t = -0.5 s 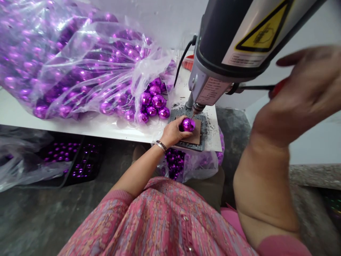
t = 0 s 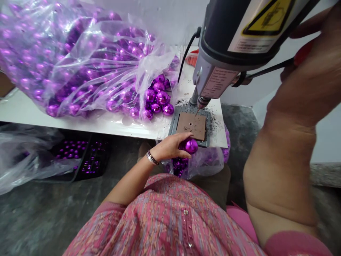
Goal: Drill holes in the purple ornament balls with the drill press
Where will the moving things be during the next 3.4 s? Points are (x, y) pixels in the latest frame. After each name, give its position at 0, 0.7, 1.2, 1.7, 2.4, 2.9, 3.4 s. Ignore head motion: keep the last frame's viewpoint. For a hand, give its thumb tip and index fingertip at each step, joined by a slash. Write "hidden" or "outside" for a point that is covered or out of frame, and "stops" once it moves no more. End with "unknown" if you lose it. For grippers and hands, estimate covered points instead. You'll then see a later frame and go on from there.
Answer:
shiny purple ornament ball: (163, 98) (161, 98) (173, 115) (188, 116) (195, 119) stops
drill press lever with red knob: (272, 74) (274, 71) (273, 73) (276, 73) (276, 74) (265, 85) (257, 91)
left hand: (190, 154)/(194, 134) (172, 109)/(164, 108) (175, 117)/(174, 113) (190, 118)/(189, 115) (196, 126)/(193, 111) (196, 127)/(193, 113) (196, 127)/(194, 115)

